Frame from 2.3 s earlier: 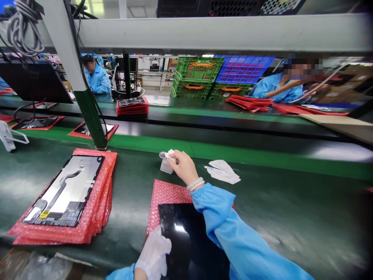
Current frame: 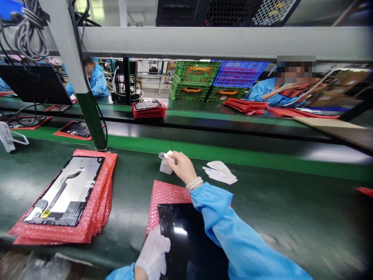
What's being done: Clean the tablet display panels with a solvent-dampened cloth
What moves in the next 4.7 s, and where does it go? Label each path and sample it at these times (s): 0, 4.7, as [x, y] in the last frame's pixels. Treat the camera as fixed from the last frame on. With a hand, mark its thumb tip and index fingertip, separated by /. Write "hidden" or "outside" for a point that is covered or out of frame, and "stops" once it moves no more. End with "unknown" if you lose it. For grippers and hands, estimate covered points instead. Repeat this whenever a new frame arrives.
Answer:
small white wiping cloth: [170, 156] [263, 245]
right hand: [169, 159]/[169, 159] [277, 246]/[262, 233]

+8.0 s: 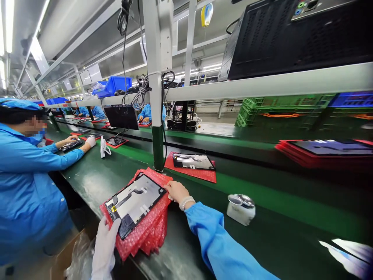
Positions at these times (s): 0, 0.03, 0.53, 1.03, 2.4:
small white wiping cloth: [171, 196] [170, 196] [233, 257] outside outside
tablet display panel: [135, 204] [136, 204] [158, 227] outside outside
red bubble-wrap sleeve: [138, 210] [139, 211] [161, 236] outside outside
left hand: [117, 220]/[113, 213] [117, 219]/[114, 212] [123, 235]/[118, 217] [226, 272]/[221, 258] outside/[240, 279]
right hand: [166, 186]/[167, 191] [165, 186]/[166, 191] [198, 214]/[192, 217] outside outside

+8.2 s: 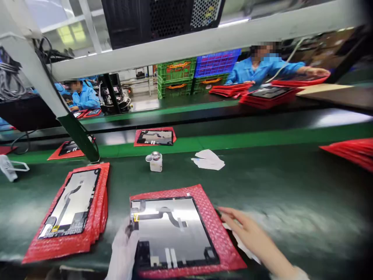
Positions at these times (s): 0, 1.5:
small white wiping cloth: [244, 243] [182, 244]
tablet display panel: [172, 232] [175, 239]
left hand: [136, 227]/[135, 215] [147, 237]/[142, 225]
right hand: [219, 216]/[214, 214] [184, 227]/[180, 231]

